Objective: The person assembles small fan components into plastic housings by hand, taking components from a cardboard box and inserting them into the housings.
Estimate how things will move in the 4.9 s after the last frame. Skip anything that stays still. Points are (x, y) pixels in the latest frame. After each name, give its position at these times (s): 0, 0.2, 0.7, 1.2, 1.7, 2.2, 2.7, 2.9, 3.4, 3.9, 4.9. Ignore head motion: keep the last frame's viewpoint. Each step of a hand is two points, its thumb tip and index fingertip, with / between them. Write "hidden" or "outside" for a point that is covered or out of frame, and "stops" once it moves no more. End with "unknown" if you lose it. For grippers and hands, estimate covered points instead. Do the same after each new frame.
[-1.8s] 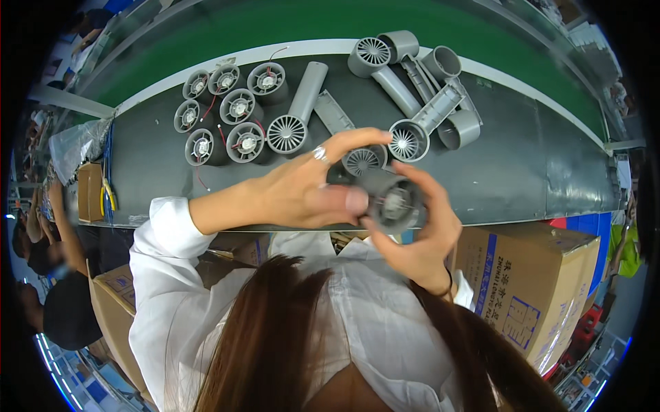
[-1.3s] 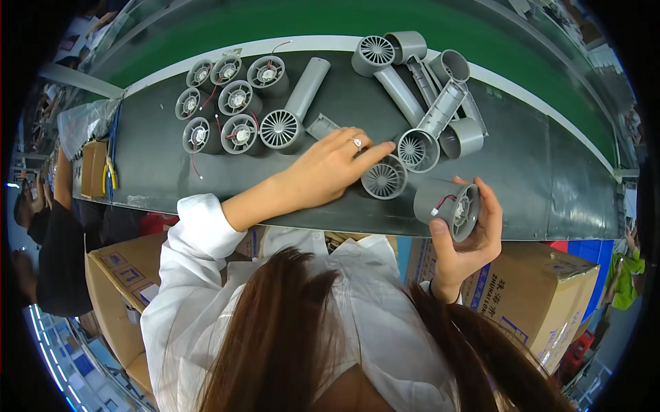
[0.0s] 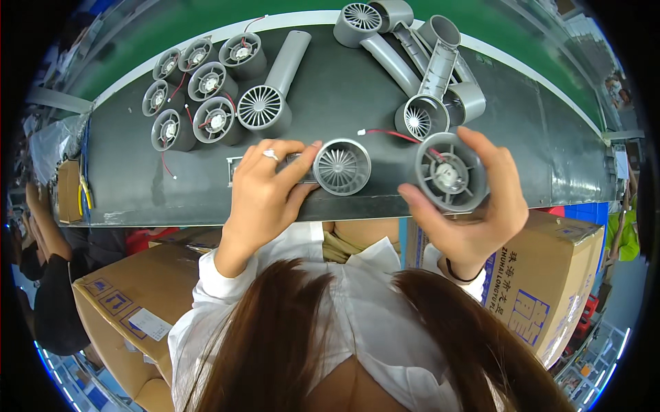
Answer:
gray fan motor insert with red wire: (451, 173) (430, 176) (416, 219) (394, 201) (398, 198) (390, 207) (414, 191) (402, 186) (377, 178) (370, 156) (358, 166)
gray fan housing with handle: (321, 168) (325, 170) (336, 170) (324, 166) (324, 166) (324, 166) (324, 166) (324, 166) (329, 166) (328, 174) (329, 179)
left hand: (309, 188)/(315, 148) (316, 190)/(327, 145) (332, 208)/(332, 200) (312, 206)/(324, 224) (322, 196)/(326, 224) (339, 212)/(328, 226) (317, 194)/(286, 166) (308, 191)/(298, 160) (328, 193)/(325, 171) (321, 180)/(321, 172) (318, 179)/(324, 164)
right hand: (413, 184)/(460, 131) (404, 179)/(445, 138) (383, 223)/(418, 158) (369, 224)/(381, 190) (372, 224)/(384, 194) (375, 230)/(379, 210) (396, 209)/(392, 180) (394, 202)/(380, 171) (380, 195)/(358, 167) (352, 192)/(368, 153) (344, 204)/(372, 174)

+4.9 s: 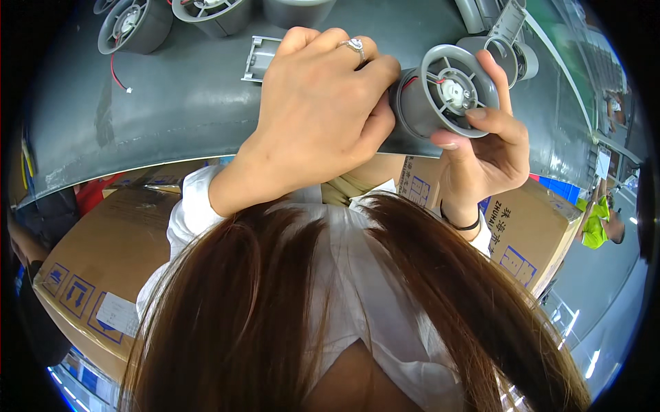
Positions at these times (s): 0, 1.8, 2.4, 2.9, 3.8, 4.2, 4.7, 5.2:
gray fan motor insert with red wire: (448, 95) (394, 66) (437, 91) (434, 86) (364, 36) (431, 43) (444, 83) hidden
gray fan housing with handle: (395, 99) (375, 87) (384, 103) (383, 85) (351, 80) (378, 59) (421, 30) hidden
left hand: (366, 94)/(383, 77) (339, 92)/(354, 81) (334, 121)/(331, 124) (328, 117)/(325, 106) (316, 126)/(308, 120) (305, 113)/(301, 106) (208, 61)/(193, 67) unknown
right hand: (413, 138)/(465, 111) (415, 159)/(449, 132) (368, 203)/(477, 141) (388, 165)/(452, 89) (390, 145)/(440, 72) (389, 127)/(427, 66) (402, 160)/(452, 100) (392, 117)/(400, 92)

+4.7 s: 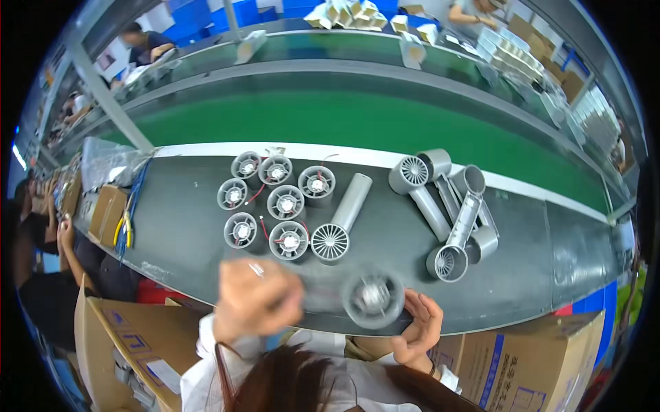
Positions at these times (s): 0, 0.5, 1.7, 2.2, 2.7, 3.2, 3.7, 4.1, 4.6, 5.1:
gray fan motor insert with red wire: (373, 297) (247, 86) (253, 134) (253, 134) (253, 134) (253, 134) hidden hidden hidden hidden
gray fan housing with handle: (338, 294) (243, 97) (230, 127) (230, 127) (230, 127) (230, 127) (230, 127) (230, 127) hidden hidden
gray fan housing with handle: (339, 224) (339, 224) (353, 267) (364, 264) (340, 292) (349, 281) (353, 284) (349, 279) stops
gray fan motor insert with red wire: (317, 185) (317, 185) (317, 185) (317, 185) (317, 185) (339, 193) (395, 287) (390, 302) (397, 306) (393, 302)
left hand: (289, 282)/(284, 284) (239, 99)/(225, 93) (382, 275)/(376, 243) (349, 285)/(350, 242) (327, 296)/(347, 261) (331, 279)/(358, 255) (371, 293)/(367, 270) (365, 303)/(354, 306) (366, 305)/(353, 310) (350, 303)/(342, 313)
right hand: (384, 333)/(417, 293) (385, 308)/(389, 292) (399, 277)/(420, 214) (379, 295)/(390, 243) (371, 228)/(365, 196) (350, 199)/(330, 182) (410, 307)/(391, 310) (391, 321)/(374, 316) (367, 334)/(405, 296) (368, 336)/(390, 307)

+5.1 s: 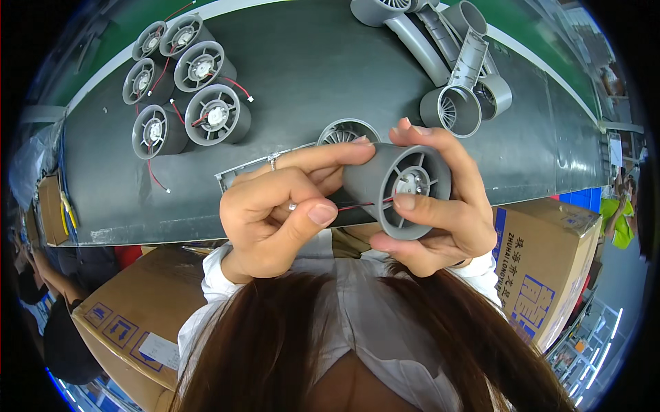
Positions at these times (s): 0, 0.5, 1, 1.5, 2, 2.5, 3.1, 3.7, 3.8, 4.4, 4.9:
gray fan housing with handle: (318, 151) (317, 158) (306, 163) (310, 162) (316, 157) (325, 174) (322, 179) (320, 187) (317, 188) (307, 189) (311, 198)
gray fan motor insert with red wire: (402, 188) (399, 184) (400, 193) (402, 152) (366, 155) (322, 147) (348, 163) (365, 181) (360, 186) (338, 186) (343, 193)
left hand: (329, 198)/(320, 215) (333, 190)/(319, 198) (326, 193)/(310, 203) (314, 191)/(294, 160) (323, 175)/(314, 158) (325, 184)/(316, 178) (316, 187)/(314, 177) (309, 190)/(312, 186) (303, 187)/(306, 184) (274, 204)/(274, 200) (271, 219)/(271, 212)
right hand: (367, 246)/(400, 199) (365, 224)/(389, 185) (379, 218)/(384, 192) (400, 169)/(391, 146) (375, 174)/(360, 153) (335, 177)/(360, 134) (364, 204)/(397, 172) (366, 221)/(394, 196) (362, 219)/(384, 195) (352, 215)/(379, 198) (341, 220)/(370, 207)

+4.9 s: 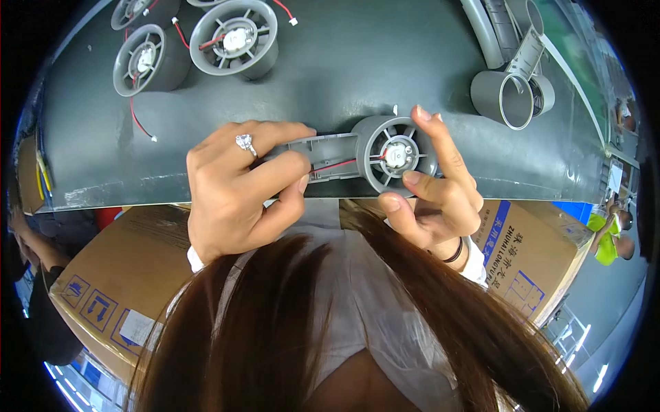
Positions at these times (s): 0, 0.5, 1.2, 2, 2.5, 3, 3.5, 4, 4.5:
gray fan motor insert with red wire: (397, 156) (413, 149) hidden hidden hidden hidden hidden hidden hidden
gray fan housing with handle: (514, 78) (514, 78) (514, 78) (512, 72) (476, 140) (462, 160) (362, 188) (400, 164) (392, 132)
right hand: (376, 187)/(411, 177) (381, 185)/(416, 170) (404, 164)/(408, 154) (455, 103)/(503, 65) (479, 199)/(491, 144) (619, 157)/(446, 73) (471, 111)/(426, 104) (509, 209)/(499, 182) (302, 49)/(288, 1)

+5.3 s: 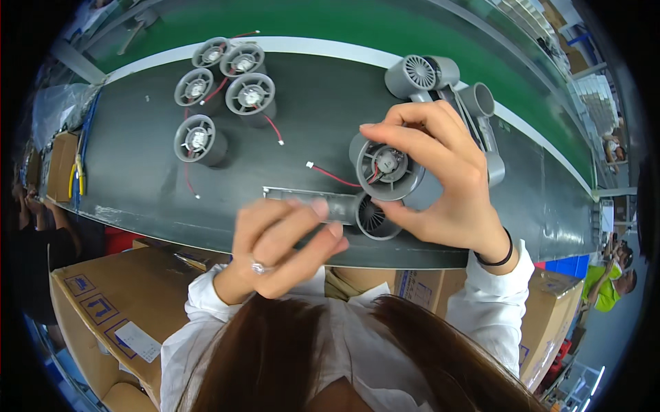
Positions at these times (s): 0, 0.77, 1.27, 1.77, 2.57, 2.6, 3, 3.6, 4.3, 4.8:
gray fan housing with handle: (356, 211) (356, 211) (356, 211) (356, 211) (356, 211) (356, 211) (363, 211) (365, 220) (366, 220) (362, 224)
gray fan motor insert with red wire: (387, 164) (422, 200) (423, 202) (431, 210) (426, 218) (424, 220) (401, 220) (392, 213) (398, 222) (391, 231)
left hand: (344, 238)/(332, 221) (351, 215)/(352, 230) (356, 220)/(343, 243) (363, 227)/(344, 244) (339, 229)/(327, 197) (340, 229)/(332, 197) (353, 230)/(354, 213) (354, 229)/(349, 217) (351, 225)/(356, 211) (336, 227)/(346, 216)
right hand: (392, 189)/(370, 134) (400, 223)/(422, 192) (400, 233)/(423, 206) (403, 230)/(427, 208) (415, 229)/(414, 211) (413, 231)/(411, 213) (398, 232)/(396, 217) (379, 258)/(400, 214) (394, 248)/(415, 233) (375, 268)/(410, 240)

